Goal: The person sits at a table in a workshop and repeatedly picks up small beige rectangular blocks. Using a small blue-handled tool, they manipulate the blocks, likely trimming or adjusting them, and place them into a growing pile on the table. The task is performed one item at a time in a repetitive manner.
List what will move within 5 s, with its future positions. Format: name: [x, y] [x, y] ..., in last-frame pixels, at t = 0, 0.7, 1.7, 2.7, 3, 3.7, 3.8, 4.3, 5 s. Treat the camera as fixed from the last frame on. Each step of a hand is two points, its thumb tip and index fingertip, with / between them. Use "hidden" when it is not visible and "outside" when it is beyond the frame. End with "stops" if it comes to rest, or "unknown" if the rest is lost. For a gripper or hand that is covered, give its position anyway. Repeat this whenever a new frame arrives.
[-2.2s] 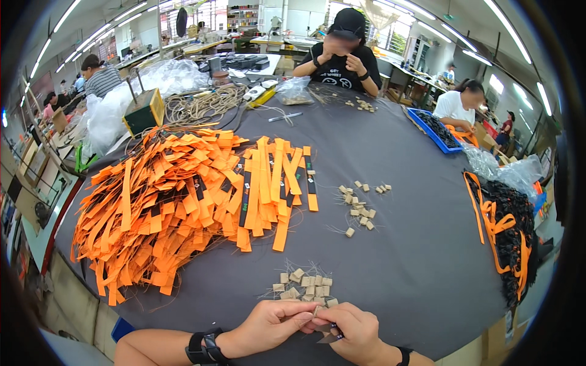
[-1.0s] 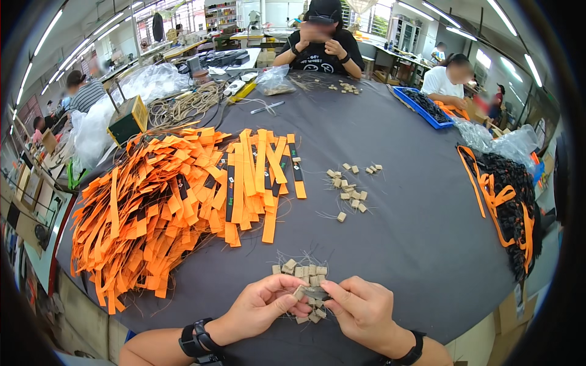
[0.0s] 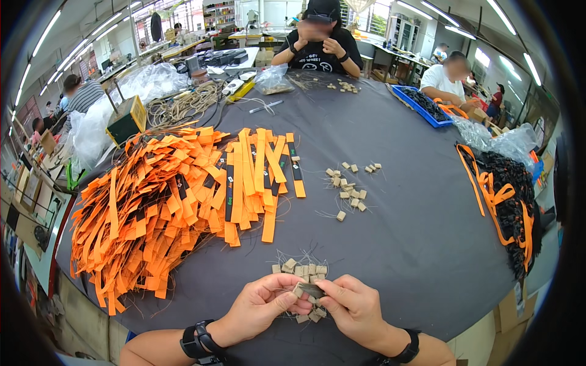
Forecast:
blue-handled thread snips: [315, 291] [316, 295] [314, 295] [338, 287] [339, 296] [319, 291] stops
small beige block: [299, 290] [299, 289] [300, 292] [310, 300] [311, 303] [298, 290] stops
left hand: [293, 294]/[305, 282] [293, 293]/[304, 284] [293, 294]/[305, 286] [301, 304]/[311, 294] [301, 306]/[311, 294] [288, 292]/[302, 281] [288, 292]/[302, 282] unknown
right hand: [320, 299]/[318, 281] [321, 302]/[320, 286] [321, 301]/[319, 285] [321, 296]/[313, 298] [320, 297]/[317, 291] [322, 299]/[321, 280] stops

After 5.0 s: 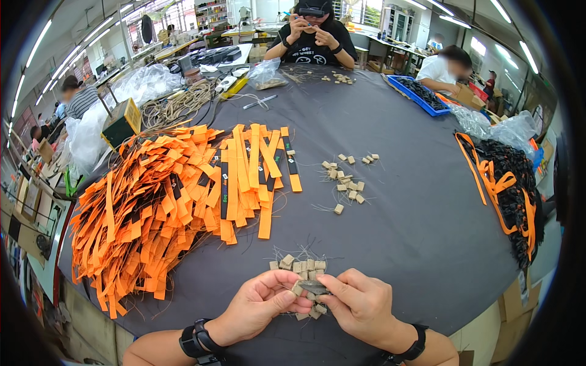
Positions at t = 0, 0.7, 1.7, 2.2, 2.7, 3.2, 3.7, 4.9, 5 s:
blue-handled thread snips: [318, 288] [315, 292] [337, 284] [370, 251] [337, 285] [331, 304] [341, 295] [311, 291] [311, 291]
small beige block: [298, 288] [297, 287] [303, 293] [341, 237] [371, 183] stops
small beige block: hidden hidden hidden [333, 297] [332, 299] [312, 310] [302, 291] [296, 289] [295, 288]
left hand: [289, 291]/[301, 280] [289, 290]/[301, 280] [297, 301]/[306, 286] [279, 280]/[283, 265] [286, 287]/[293, 282] [301, 310]/[316, 302] [293, 298]/[308, 285] [285, 293]/[303, 279] [285, 293]/[303, 278]
right hand: [322, 296]/[321, 278] [322, 299]/[319, 281] [320, 296]/[319, 281] [351, 265]/[345, 251] [331, 290]/[338, 281] [321, 313]/[318, 301] [321, 302]/[324, 277] [318, 301]/[313, 278] [318, 301]/[313, 279]

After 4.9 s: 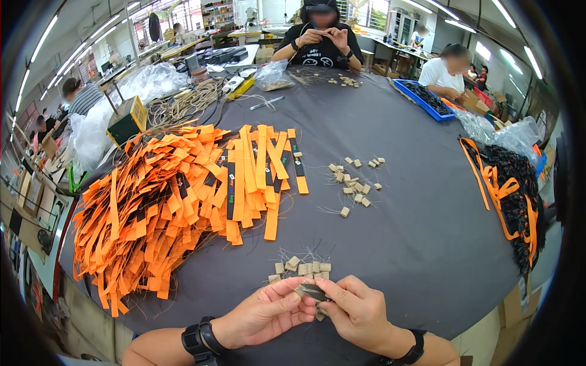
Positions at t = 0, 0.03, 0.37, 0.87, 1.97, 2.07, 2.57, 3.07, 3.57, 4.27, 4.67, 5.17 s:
blue-handled thread snips: [317, 293] [317, 293] [318, 294] [325, 290] [335, 302] [337, 300] [346, 296] [343, 298] [329, 286] [324, 291] stops
small beige block: [301, 290] [301, 290] [302, 291] [301, 288] [312, 301] [310, 303] [316, 300] [317, 306] [299, 283] hidden hidden [301, 286]
left hand: [291, 294]/[308, 280] [291, 294]/[309, 280] [292, 295]/[310, 281] [290, 292]/[308, 279] [307, 304]/[312, 294] [307, 305]/[311, 298] [303, 302]/[316, 297] [304, 307]/[320, 300] [285, 285]/[306, 278] unknown
right hand: [323, 303]/[319, 280] [323, 303]/[319, 281] [325, 302]/[323, 283] [329, 300]/[327, 276] [317, 308]/[318, 298] [318, 304]/[317, 300] [325, 296]/[322, 294] [322, 301]/[319, 295] [329, 297]/[331, 271] [327, 300]/[325, 277] stops

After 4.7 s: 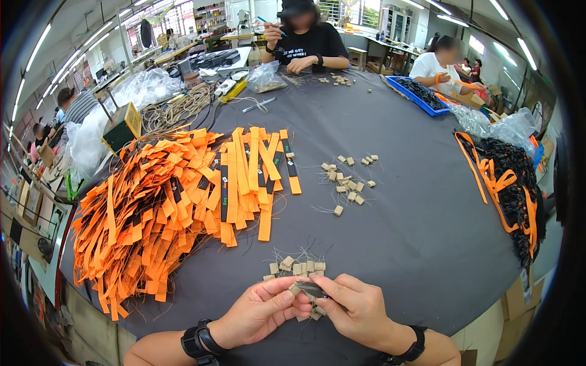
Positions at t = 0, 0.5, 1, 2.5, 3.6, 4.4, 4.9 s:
blue-handled thread snips: [315, 290] [315, 291] [314, 292] [341, 293] [347, 287] [315, 292] [315, 291]
small beige block: hidden [295, 285] [295, 286] [317, 160] stops
small beige block: hidden hidden hidden [333, 300] [311, 304] [295, 286] [296, 288]
right hand: [319, 300]/[316, 277] [321, 300]/[318, 278] [321, 300]/[317, 278] [336, 301]/[341, 290] [314, 303]/[317, 300] [319, 300]/[317, 282] [320, 301]/[318, 280]

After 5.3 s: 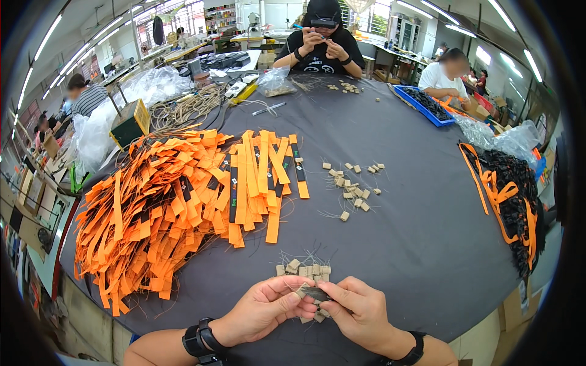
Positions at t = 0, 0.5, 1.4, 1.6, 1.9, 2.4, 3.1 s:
blue-handled thread snips: [318, 294] [327, 290] [324, 292] [343, 288] [338, 300] [339, 294] [340, 285]
small beige block: [302, 291] [304, 291] [303, 292] [305, 290] [314, 300] [314, 303] [303, 290]
left hand: [292, 293]/[311, 281] [293, 293]/[310, 280] [294, 295]/[310, 281] [297, 295]/[309, 281] [304, 303]/[311, 297] [304, 307]/[320, 294] [293, 294]/[305, 281]
right hand: [323, 304]/[321, 284] [331, 298]/[330, 279] [325, 302]/[325, 282] [323, 299]/[330, 280] [316, 304]/[317, 301] [319, 305]/[318, 307] [331, 296]/[331, 270]

